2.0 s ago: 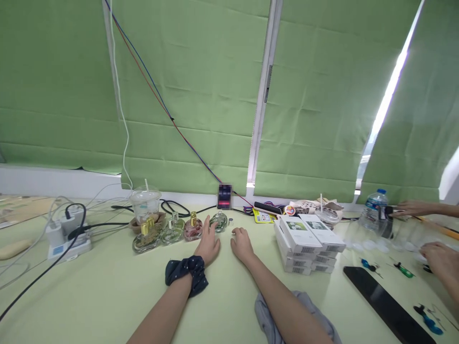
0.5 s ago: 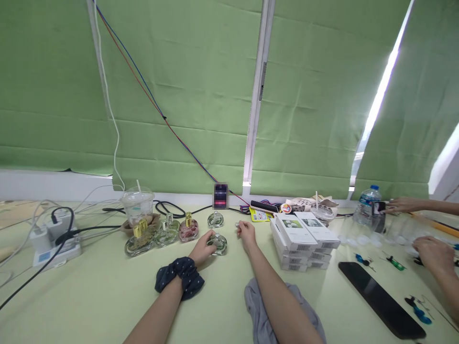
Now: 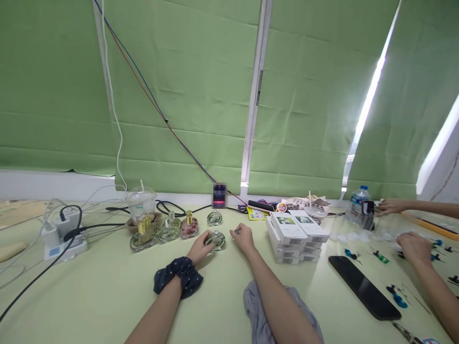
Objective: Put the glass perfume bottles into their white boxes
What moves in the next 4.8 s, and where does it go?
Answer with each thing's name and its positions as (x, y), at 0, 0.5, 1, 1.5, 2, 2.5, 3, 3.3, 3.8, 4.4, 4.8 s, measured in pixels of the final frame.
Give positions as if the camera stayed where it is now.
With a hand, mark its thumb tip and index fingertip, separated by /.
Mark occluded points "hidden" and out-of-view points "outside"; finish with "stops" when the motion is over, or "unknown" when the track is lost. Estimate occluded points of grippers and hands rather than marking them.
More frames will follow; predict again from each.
left hand: (216, 244)/(216, 240) (220, 247)/(217, 237) (220, 248)/(217, 238) (219, 245)/(215, 232) (218, 243)/(217, 225) (218, 243)/(218, 228) stops
right hand: (232, 230)/(237, 233) (243, 218)/(244, 221) (234, 223)/(235, 224) (229, 224)/(229, 224) (217, 232)/(221, 225) (215, 233)/(219, 224) stops

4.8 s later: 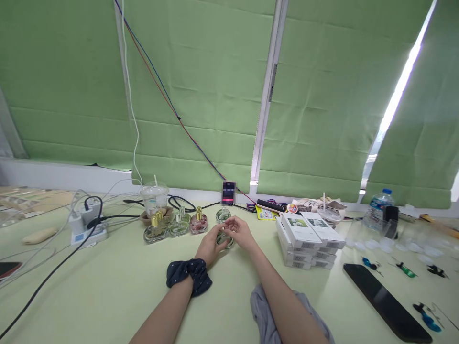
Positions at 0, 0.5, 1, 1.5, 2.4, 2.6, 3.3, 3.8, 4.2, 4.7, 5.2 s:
small silver bottle collar: (242, 236) (242, 236) (242, 236) (242, 234) (242, 234) (242, 234) (226, 227) (226, 229) (226, 228) hidden hidden
clear perfume bottle cap: hidden hidden hidden hidden hidden hidden hidden hidden hidden (245, 223) (229, 221)
left hand: (227, 239)/(228, 227) (226, 240)/(227, 227) (226, 239)/(227, 227) (227, 239)/(227, 227) (226, 239)/(227, 227) (226, 239)/(227, 227) (227, 239)/(228, 226) (228, 240)/(229, 227) (227, 240)/(227, 224) (227, 239)/(225, 223) (228, 240)/(224, 216)
right hand: (223, 230)/(226, 224) (235, 219)/(235, 220) (238, 229)/(240, 227) (238, 241)/(239, 233) (240, 240)/(239, 234) (240, 240)/(239, 235) (231, 226)/(228, 227) (226, 229)/(226, 227) (229, 227)/(227, 224) (241, 220)/(245, 219) (227, 225)/(233, 215)

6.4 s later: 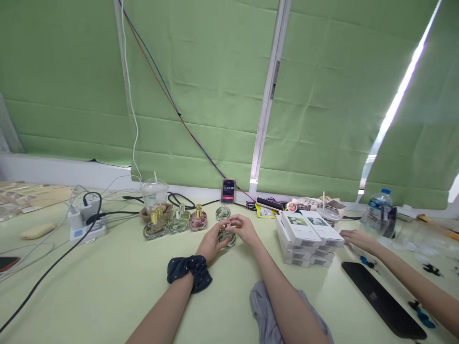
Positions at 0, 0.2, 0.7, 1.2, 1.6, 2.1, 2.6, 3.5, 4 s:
round clear glass perfume bottle: (227, 238) (227, 238) (216, 229) (204, 228) stops
round clear glass perfume bottle: (223, 213) (223, 213) (223, 213) (223, 213) (223, 213) (226, 217) (226, 231) (226, 235) (229, 238)
clear perfume bottle cap: (226, 226) (226, 226) (215, 221) (202, 220) stops
left hand: (229, 238)/(231, 223) (229, 237)/(230, 223) (216, 229)/(216, 216) (204, 228)/(205, 215) (202, 228)/(203, 216) (225, 239)/(230, 232) (225, 238)/(230, 221) (224, 243)/(231, 227) (229, 243)/(230, 225)
right hand: (226, 230)/(228, 221) (226, 230)/(228, 222) (239, 219)/(237, 225) (237, 226)/(238, 223) (226, 221)/(232, 209) (227, 221)/(229, 217) (232, 216)/(231, 214) (230, 216)/(230, 218) (239, 216)/(241, 222)

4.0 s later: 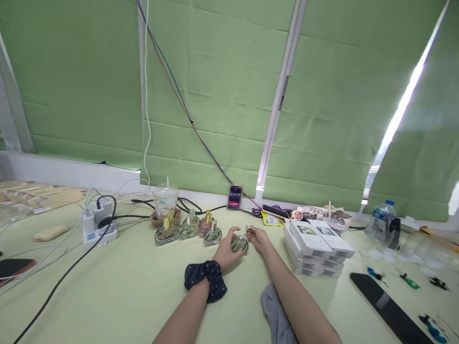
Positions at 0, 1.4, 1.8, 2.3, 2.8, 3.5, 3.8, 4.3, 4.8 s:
left hand: (240, 250)/(241, 232) (247, 249)/(237, 243) (246, 247)/(236, 242) (244, 246)/(235, 241) (244, 246)/(245, 232) stops
right hand: (247, 223)/(250, 228) (245, 232)/(248, 236) (249, 230)/(251, 229) (246, 235)/(245, 230) stops

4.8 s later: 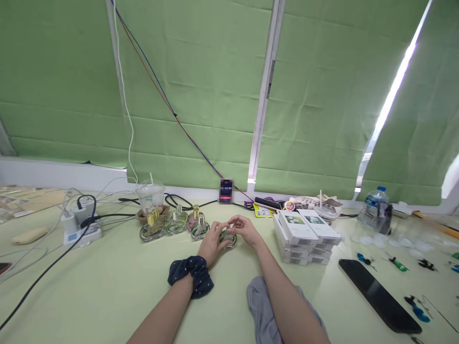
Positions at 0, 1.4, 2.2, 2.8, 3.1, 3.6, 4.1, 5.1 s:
clear perfume bottle cap: hidden hidden hidden (235, 220) (235, 222) (234, 225) (233, 228) (233, 231)
left hand: (230, 239)/(231, 228) (217, 225)/(221, 220) (228, 231)/(227, 227) (236, 243)/(227, 216) (236, 243)/(229, 215) (237, 244)/(234, 218) (236, 244)/(235, 221) (236, 243)/(235, 228)
right hand: (229, 232)/(231, 224) (235, 218)/(231, 223) (230, 228)/(230, 229) (238, 224)/(239, 217) (238, 226)/(237, 216) (237, 228)/(235, 218) (237, 232)/(235, 221) (236, 236)/(233, 224)

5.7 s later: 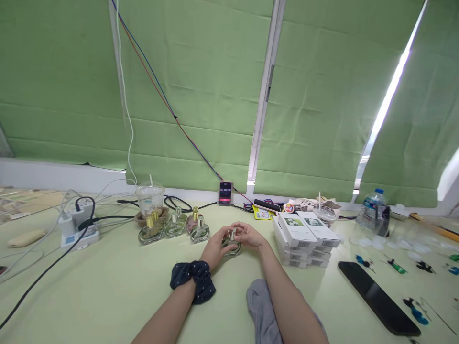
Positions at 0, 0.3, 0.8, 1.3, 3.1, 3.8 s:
round clear glass perfume bottle: (200, 232) (200, 232) (200, 232) (200, 232) (195, 237) (192, 241)
round clear glass perfume bottle: (232, 247) (232, 245) (232, 243) (206, 242) (148, 247) (149, 248)
clear perfume bottle cap: (201, 221) (201, 221) (201, 221) (201, 221) (199, 225) (196, 230)
clear perfume bottle cap: (232, 235) (232, 234) (233, 233) (205, 232) (147, 235) (148, 237)
left hand: (235, 245)/(233, 232) (235, 245)/(233, 232) (235, 248)/(230, 226) (208, 246)/(203, 240) (150, 248)/(141, 231) (148, 254)/(137, 250)
right hand: (235, 240)/(232, 228) (235, 241)/(232, 228) (238, 232)/(233, 224) (234, 224)/(234, 231) (200, 249)/(208, 226) (203, 243)/(202, 237)

